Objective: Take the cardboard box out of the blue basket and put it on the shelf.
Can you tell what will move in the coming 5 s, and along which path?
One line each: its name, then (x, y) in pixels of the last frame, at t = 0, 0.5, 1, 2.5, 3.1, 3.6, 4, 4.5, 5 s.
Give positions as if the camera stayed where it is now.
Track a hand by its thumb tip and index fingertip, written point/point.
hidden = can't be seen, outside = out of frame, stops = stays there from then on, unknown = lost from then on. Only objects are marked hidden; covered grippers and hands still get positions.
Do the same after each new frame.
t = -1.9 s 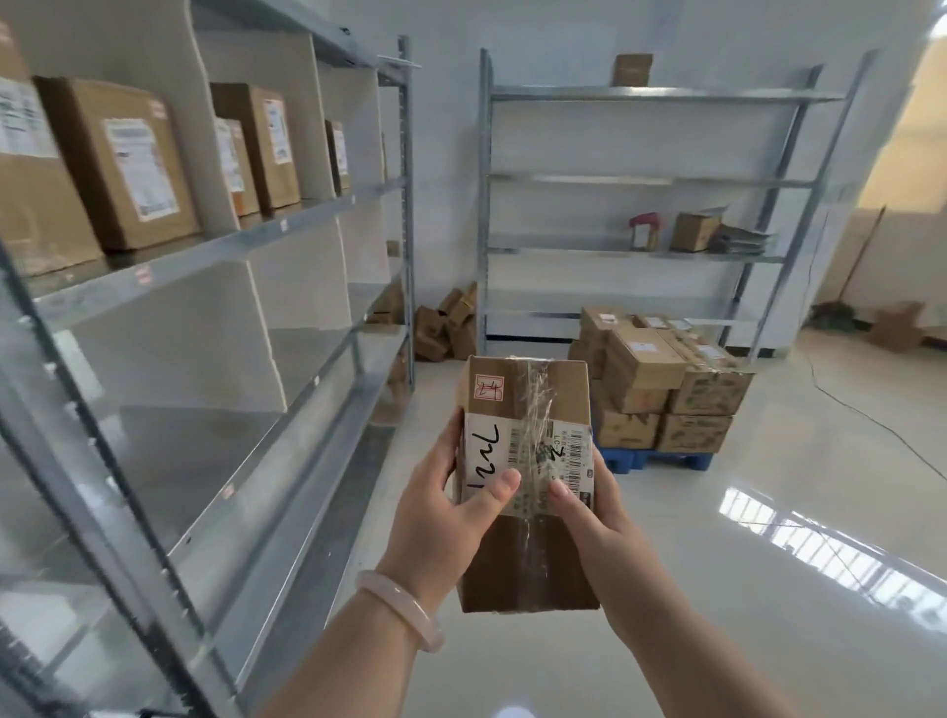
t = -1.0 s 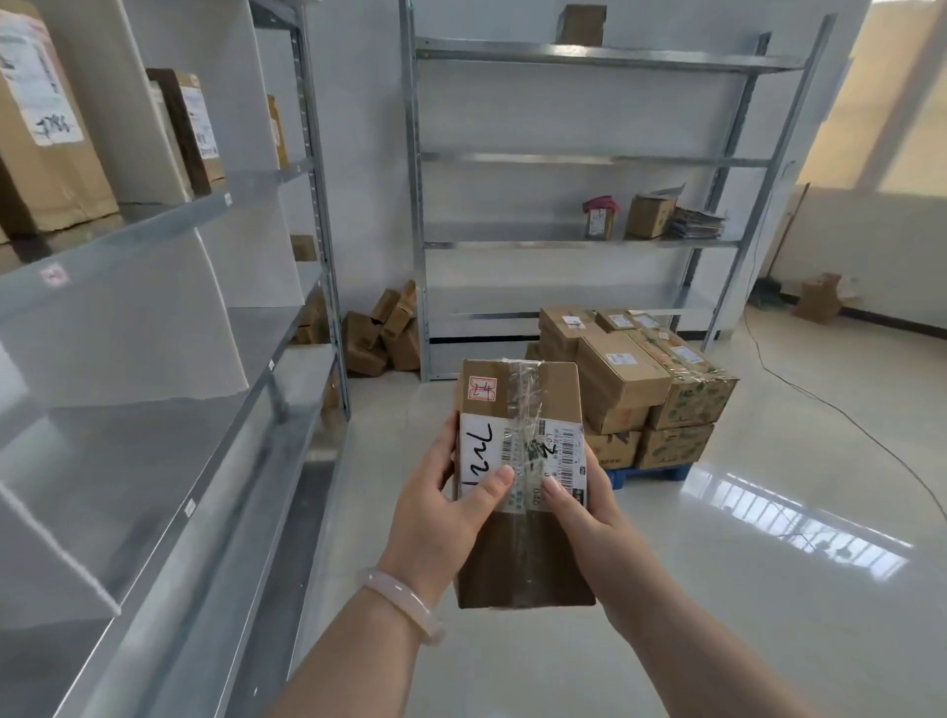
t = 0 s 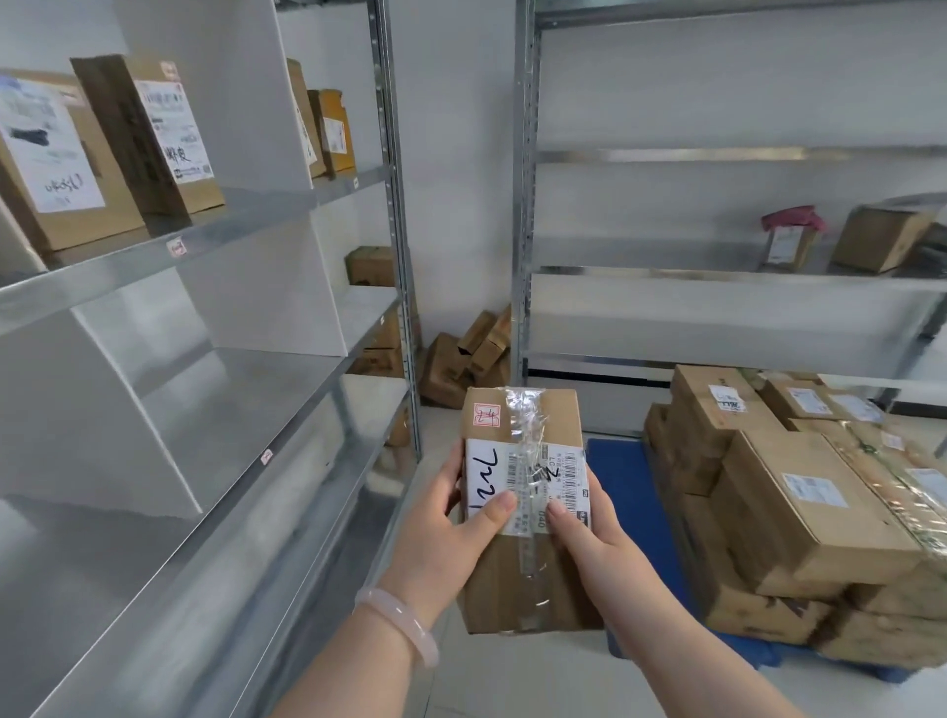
narrow taped cardboard box: (525, 509) (475, 351) (485, 289) (346, 266) (336, 287) (323, 292) (320, 283) (320, 283) hidden
left hand: (514, 490)/(481, 433) (471, 351)/(457, 325) (485, 296)/(465, 272) (346, 278)/(325, 271) (346, 315)/(322, 313) (332, 314)/(308, 312) (345, 309)/(309, 305) (364, 348)/(345, 346) (405, 504)/(377, 521)
right hand: (545, 495)/(570, 447) (487, 354)/(509, 332) (490, 295)/(500, 279) (352, 278)/(340, 272) (355, 306)/(341, 290) (341, 314)/(321, 301) (351, 311)/(332, 296) (384, 345)/(356, 339) (422, 485)/(379, 488)

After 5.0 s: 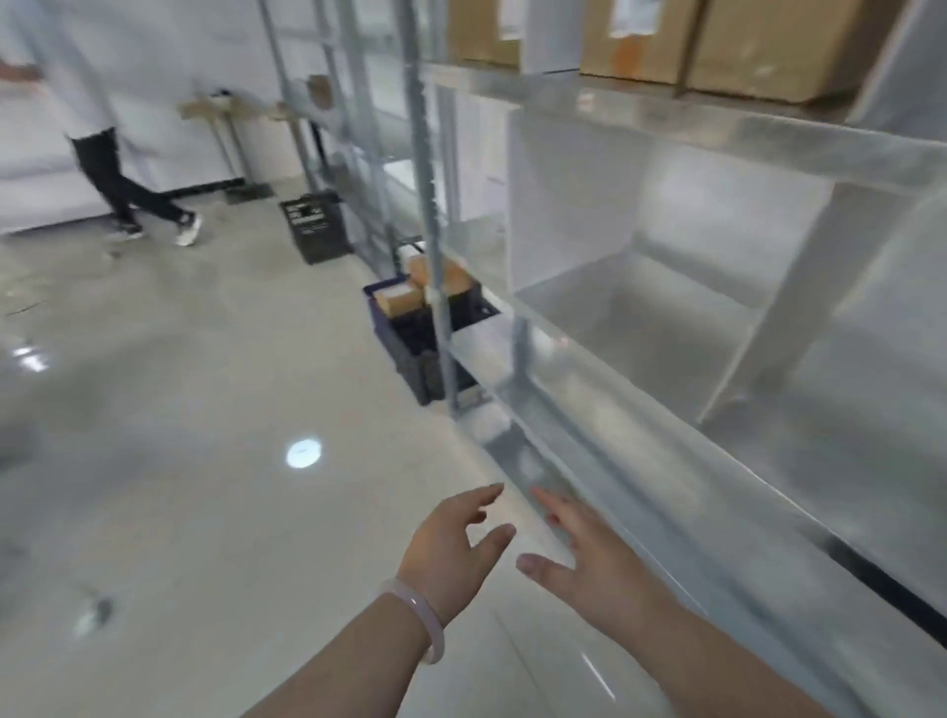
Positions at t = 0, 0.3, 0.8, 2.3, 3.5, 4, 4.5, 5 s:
left hand: (511, 525)/(506, 481) (379, 467)/(370, 434) (331, 316)/(321, 296) (317, 180)/(321, 174) (389, 193)/(397, 191) (410, 242)/(418, 243) (415, 257)/(423, 257) (413, 256)/(421, 255)
right hand: (516, 556)/(528, 486) (390, 480)/(403, 417) (340, 324)/(343, 287) (310, 184)/(323, 172) (391, 190)/(408, 192) (429, 269)/(433, 280) (431, 273)/(435, 284) (431, 280)/(430, 288)

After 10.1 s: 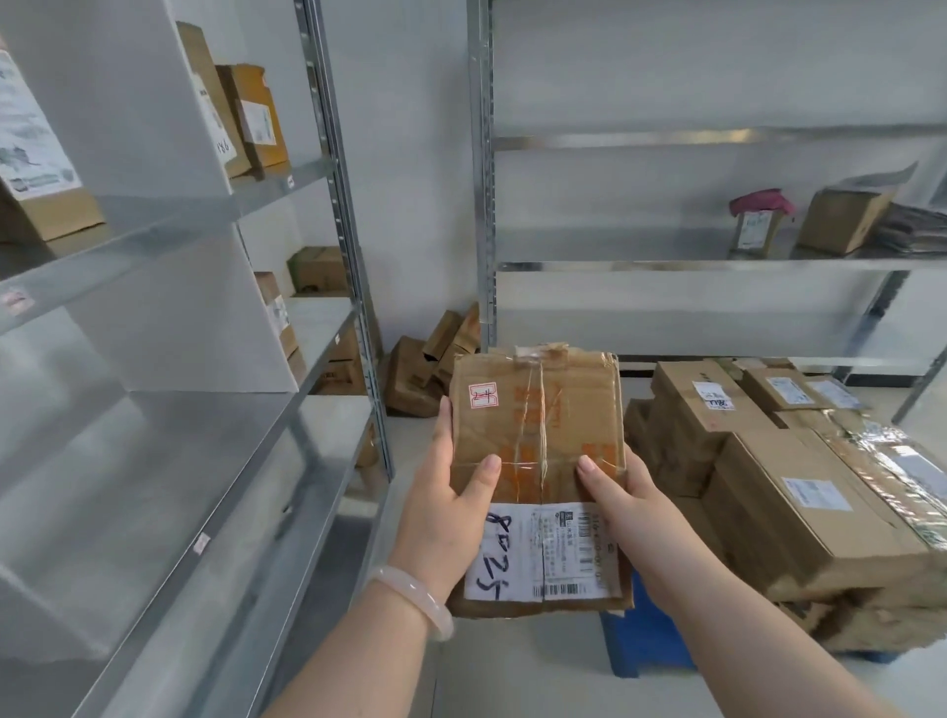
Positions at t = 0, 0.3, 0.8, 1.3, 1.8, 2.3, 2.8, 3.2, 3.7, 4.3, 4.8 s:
large cardboard box with orange print, marked 8025: (539, 481) (529, 347) (452, 281) (373, 244) (352, 221) (336, 206) (315, 235) (307, 243) (302, 245) (306, 241) hidden
left hand: (494, 447)/(445, 387) (497, 344)/(461, 304) (433, 291)/(408, 265) (359, 255)/(334, 236) (335, 246)/(306, 229) (320, 239)/(291, 223) (316, 290)/(289, 286) (303, 293)/(275, 287) (299, 288)/(264, 283) (310, 350)/(284, 349) (331, 613)/(284, 690)
right hand: (574, 456)/(595, 434) (549, 352)/(559, 344) (468, 294)/(477, 295) (391, 257)/(401, 259) (358, 234)/(354, 246) (338, 224)/(325, 232) (329, 278)/(317, 272) (317, 278)/(306, 280) (309, 278)/(298, 273) (324, 333)/(299, 328) (381, 539)/(292, 591)

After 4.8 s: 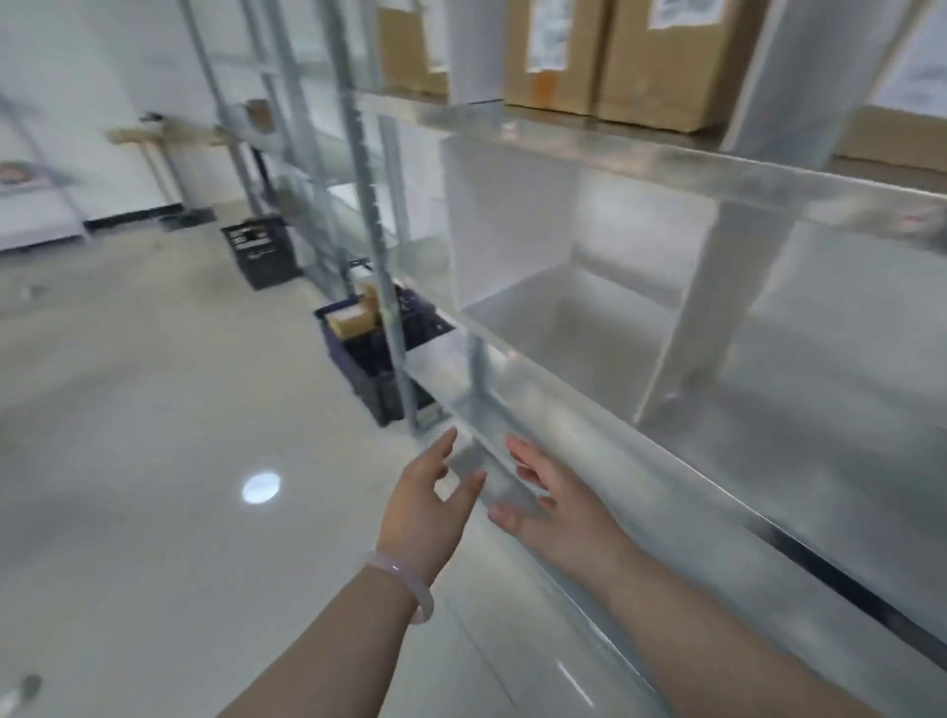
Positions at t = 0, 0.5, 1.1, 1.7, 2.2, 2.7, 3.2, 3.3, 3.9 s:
left hand: (481, 469)/(456, 425) (305, 363)/(287, 346) (212, 269)/(202, 262) (210, 209)/(208, 204) (244, 187)/(243, 184) (265, 181)/(271, 178) (309, 204)/(317, 205) (315, 212)/(322, 214) (338, 286)/(344, 292)
right hand: (486, 508)/(501, 435) (309, 382)/(315, 341) (200, 269)/(208, 251) (205, 214)/(221, 210) (238, 184)/(255, 188) (254, 173)/(268, 173) (314, 202)/(330, 209) (325, 216)/(338, 222) (347, 306)/(356, 314)

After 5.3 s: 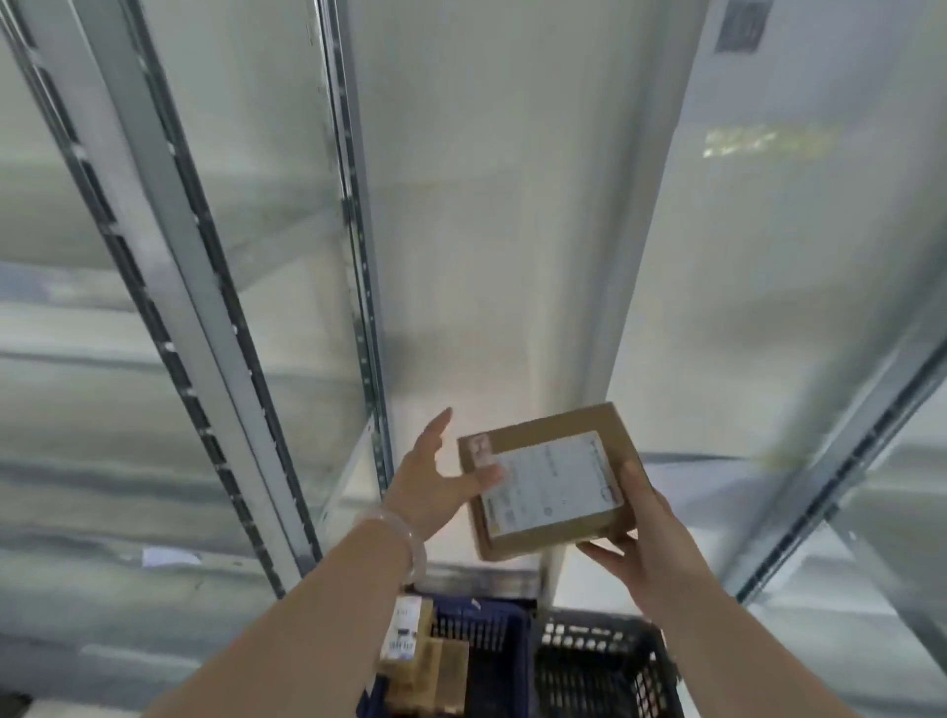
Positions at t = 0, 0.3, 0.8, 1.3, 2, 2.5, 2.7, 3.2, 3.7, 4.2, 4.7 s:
small flat cardboard box with white label, marked 2-2: (549, 481) (542, 441) (547, 427) (706, 466) hidden hidden hidden hidden hidden hidden outside
left hand: (510, 471)/(461, 413) (513, 437)/(481, 374) (534, 372)/(487, 293) (691, 430)/(649, 360) unknown
right hand: (617, 469)/(602, 477) (617, 453)/(624, 430) (578, 404)/(589, 379) (754, 468)/(799, 430) unknown

